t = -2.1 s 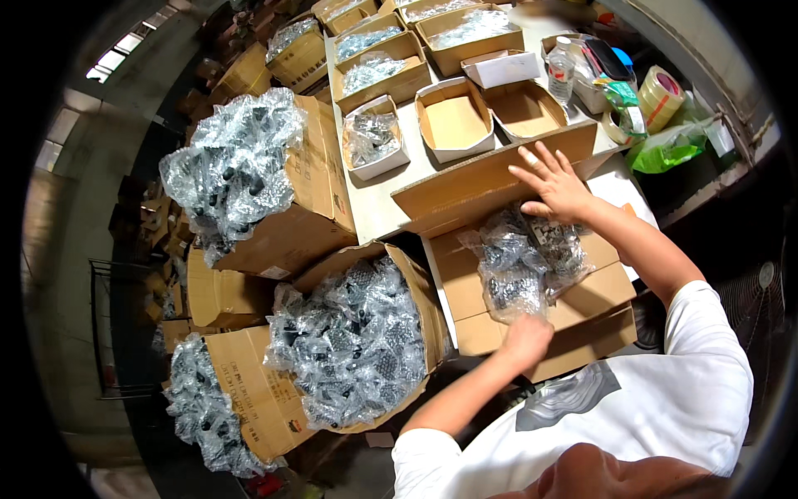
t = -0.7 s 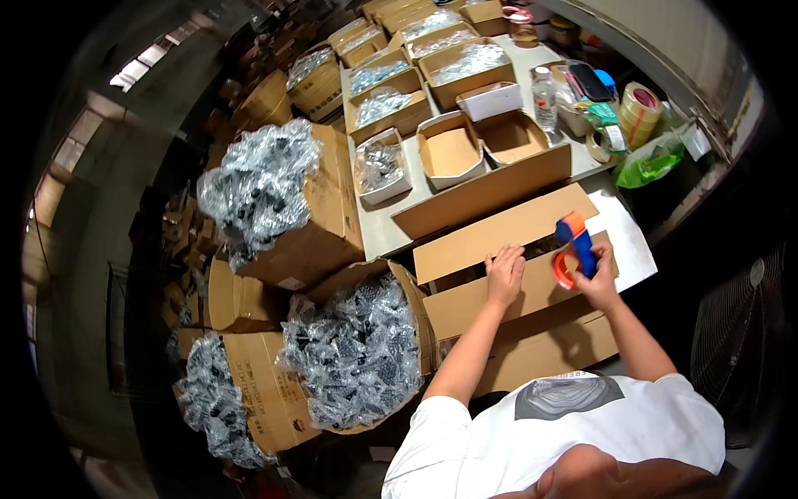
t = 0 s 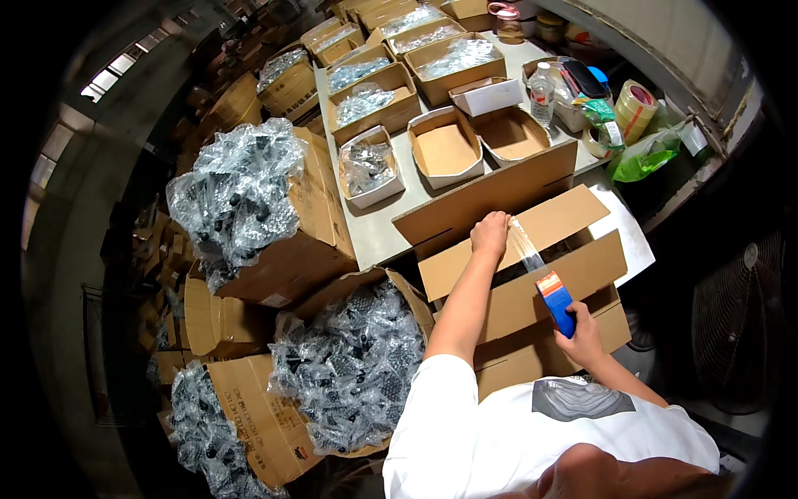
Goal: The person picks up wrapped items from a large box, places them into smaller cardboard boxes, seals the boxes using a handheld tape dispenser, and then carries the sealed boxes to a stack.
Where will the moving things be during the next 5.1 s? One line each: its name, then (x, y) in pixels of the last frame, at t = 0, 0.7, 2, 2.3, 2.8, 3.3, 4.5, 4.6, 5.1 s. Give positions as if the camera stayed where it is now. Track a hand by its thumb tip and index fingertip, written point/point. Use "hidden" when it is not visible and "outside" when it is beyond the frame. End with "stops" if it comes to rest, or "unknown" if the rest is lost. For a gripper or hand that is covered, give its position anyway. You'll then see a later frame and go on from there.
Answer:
brown cardboard box: (524, 264) (529, 267) (517, 253) (509, 261) (504, 273) (509, 286) (532, 273) stops
blue and orange tape dispenser: (556, 303) (555, 288) (576, 333) (555, 256) (537, 251) stops
left hand: (508, 216)/(500, 220) (530, 284)/(517, 247) (550, 306)/(543, 264) (542, 299)/(537, 274) (513, 318)/(483, 329) (495, 314)/(505, 323) (497, 265)/(488, 272) (499, 268)/(492, 273) (491, 278)/(478, 281)
right hand: (559, 331)/(570, 307) (555, 313)/(560, 282) (562, 316)/(561, 319) (560, 281)/(553, 272) (459, 248)/(452, 233) (454, 262)/(461, 255) (461, 255)/(455, 251) (450, 267)/(443, 262) (461, 263)/(464, 249)

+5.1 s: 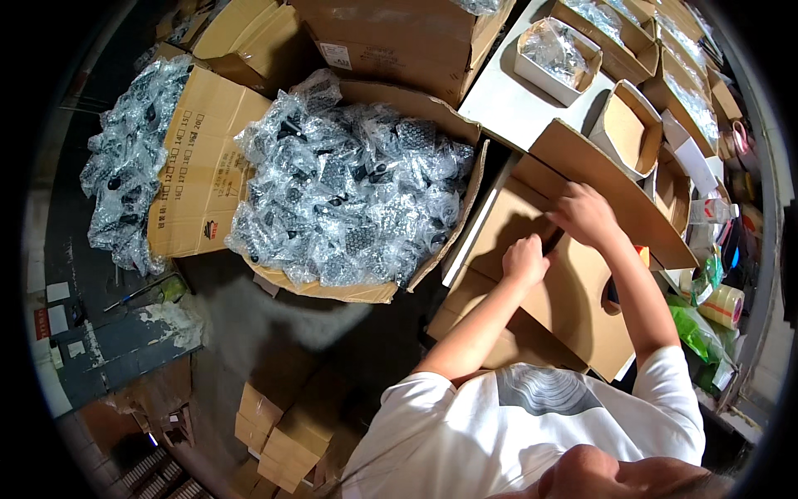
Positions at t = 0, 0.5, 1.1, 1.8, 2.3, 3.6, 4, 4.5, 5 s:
brown cardboard box: (586, 293) (586, 291) (584, 291) (588, 294) (579, 304) (546, 308) (534, 308) (547, 319) (509, 341)
blue and orange tape dispenser: (614, 293) (616, 259) (597, 294) (594, 294) (631, 338) (631, 338) (631, 338) (631, 338) (594, 365)
left hand: (550, 254)/(536, 242) (550, 246)/(542, 243) (529, 227)/(533, 235) (551, 246)/(538, 245) (566, 211)/(549, 213) (599, 272)/(586, 259) (576, 283)/(571, 271) (616, 293)/(604, 279) (569, 324)/(567, 321)
right hand: (553, 220)/(563, 212) (603, 289)/(626, 281) (605, 315)/(597, 281) (600, 323)/(591, 286) (626, 353)/(649, 333) (582, 323)/(575, 318) (584, 318)/(576, 304) (591, 341)/(586, 341) (568, 354)/(572, 336)

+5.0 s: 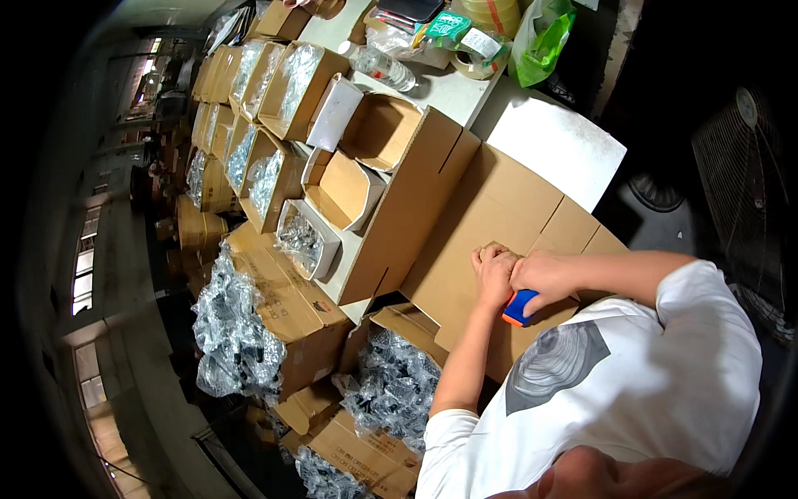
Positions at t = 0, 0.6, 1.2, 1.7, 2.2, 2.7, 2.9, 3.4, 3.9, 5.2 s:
brown cardboard box: (524, 327) (530, 311) (515, 300) (513, 288) (535, 399) (540, 475) (545, 493) (591, 492) (591, 491) hidden
blue and orange tape dispenser: (520, 307) (543, 253) (543, 211) (547, 216) stops
left hand: (520, 266)/(519, 265) (548, 281)/(539, 270) (532, 312)/(505, 291) (469, 333)/(478, 313) (540, 441)/(531, 429) (618, 462)/(622, 457) (626, 471)/(633, 470) (636, 479)/(647, 485) (632, 474)/(641, 478) (390, 410)/(372, 414)
right hand: (524, 305)/(518, 285) (551, 252)/(557, 230) (566, 223)/(559, 212) (519, 233)/(514, 238) (513, 375)/(517, 372) (523, 470)/(519, 464) (533, 494)/(523, 486) (576, 498)/(567, 489) (575, 468)/(572, 462) (520, 381)/(516, 371)

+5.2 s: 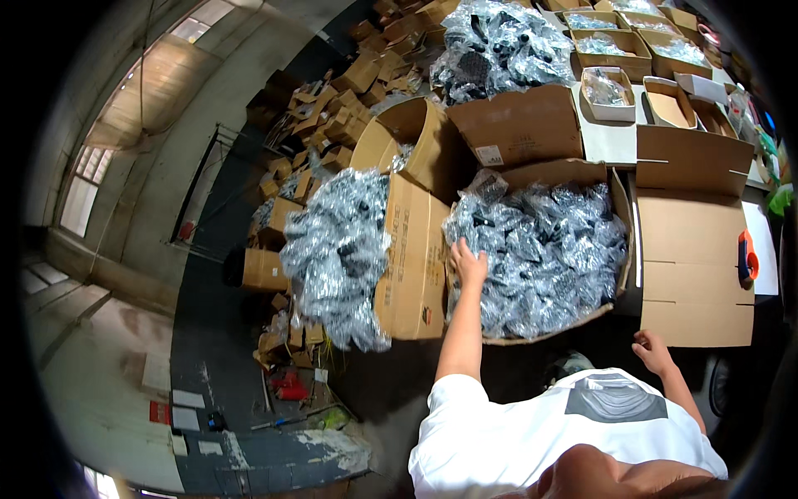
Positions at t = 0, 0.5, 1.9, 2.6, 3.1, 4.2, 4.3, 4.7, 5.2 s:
bubble-wrapped black part: (469, 240) (480, 260) (631, 259) (670, 193) stops
bubble-wrapped black part: hidden (558, 279) (681, 285) (693, 242) (679, 229) stops
bubble-wrapped black part: hidden hidden hidden hidden (481, 193) (625, 268) (628, 273) (643, 304) (690, 301)
bubble-wrapped black part: hidden hidden hidden hidden hidden hidden hidden (472, 218) (625, 269)
left hand: (483, 254)/(461, 239) (490, 260)/(473, 254) (655, 253)/(655, 252) (695, 211)/(696, 197) (498, 208)/(473, 200) (555, 240)/(554, 231) (539, 228)/(534, 219) (464, 223)/(464, 197) (640, 253)/(634, 252)
right hand: (633, 348)/(636, 338) (564, 299)/(568, 279) (687, 272)/(692, 267) (700, 235)/(698, 235) (718, 294)/(714, 299) (623, 260)/(633, 239) (628, 261)/(642, 236) (638, 300)/(648, 274) (682, 281)/(680, 266)

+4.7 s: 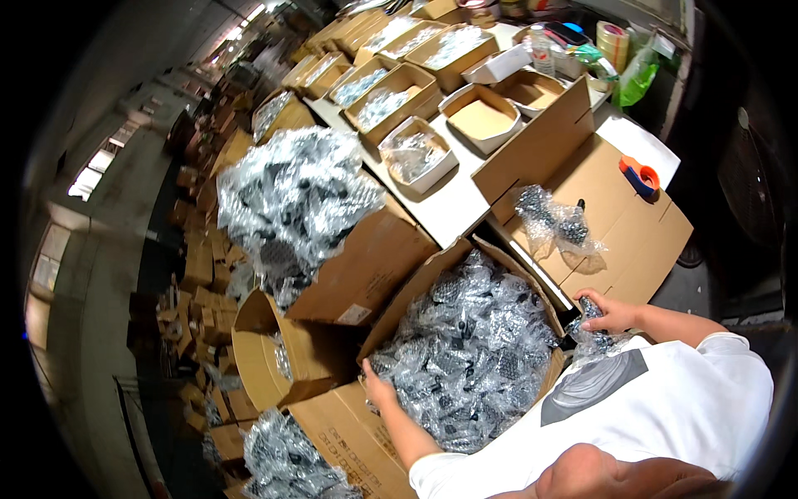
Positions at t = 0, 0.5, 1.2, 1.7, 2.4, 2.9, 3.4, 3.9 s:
bubble-wrapped black part: (534, 208) (534, 208) (534, 208) (528, 228) (531, 209) (535, 215) (534, 214) (545, 199)
bubble-wrapped black part: (591, 327) (623, 268) (600, 213) (600, 213) (600, 213) (606, 236) (593, 249) (599, 245)
bubble-wrapped black part: (384, 368) (553, 317) (628, 238) (621, 187) (558, 188) (553, 197) (549, 202) (561, 187)
left hand: (381, 379)/(363, 358) (556, 291)/(548, 293) (601, 204)/(601, 208) (511, 232)/(505, 231) (526, 212)/(507, 207) (595, 225)/(586, 222) (545, 224)/(524, 225) (550, 245)/(532, 239)
right hand: (585, 331)/(575, 299) (604, 262)/(592, 253) (629, 245)/(599, 213) (623, 188)/(601, 160) (561, 202)/(541, 194) (570, 200)/(559, 192) (572, 206)/(561, 198) (481, 147)/(473, 133)

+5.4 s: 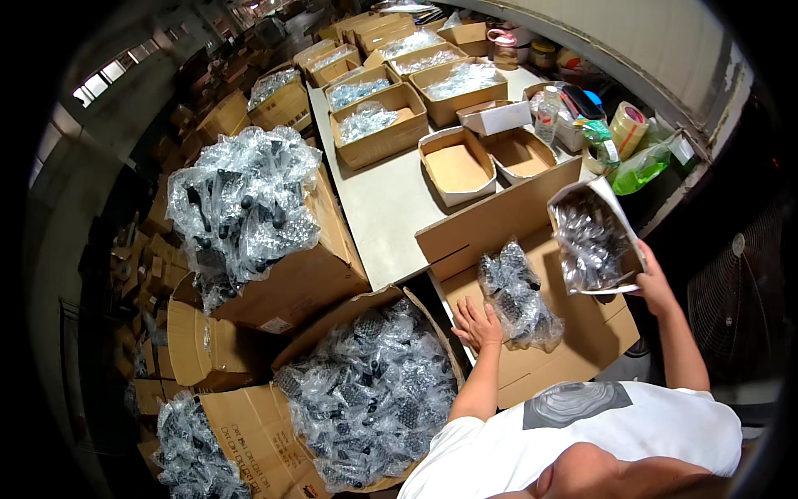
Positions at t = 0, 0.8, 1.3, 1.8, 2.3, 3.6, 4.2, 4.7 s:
blue and orange tape dispenser: hidden hidden hidden hidden (607, 249) (607, 231) (562, 295) (576, 307)
brown cardboard box: (542, 287) (542, 287) (542, 287) (527, 296) (533, 291) stops
small white cardboard tray: (596, 237) (580, 233) (472, 181) (396, 186) stops
clear bags of metal hardware: (591, 240) (562, 276) stops
left hand: (490, 306)/(469, 296) (511, 291)/(486, 276) (557, 372)/(555, 351) (558, 388)/(563, 376) (559, 352)/(553, 351) (528, 297)/(518, 277) (542, 265)/(550, 273) (509, 229)/(502, 232)
right hand: (638, 283)/(634, 241) (605, 272)/(621, 256) (531, 192)/(530, 199) (509, 191)/(512, 180) (607, 255)/(606, 246) (599, 247)/(605, 237) (562, 321)/(577, 297) (580, 333)/(593, 310)

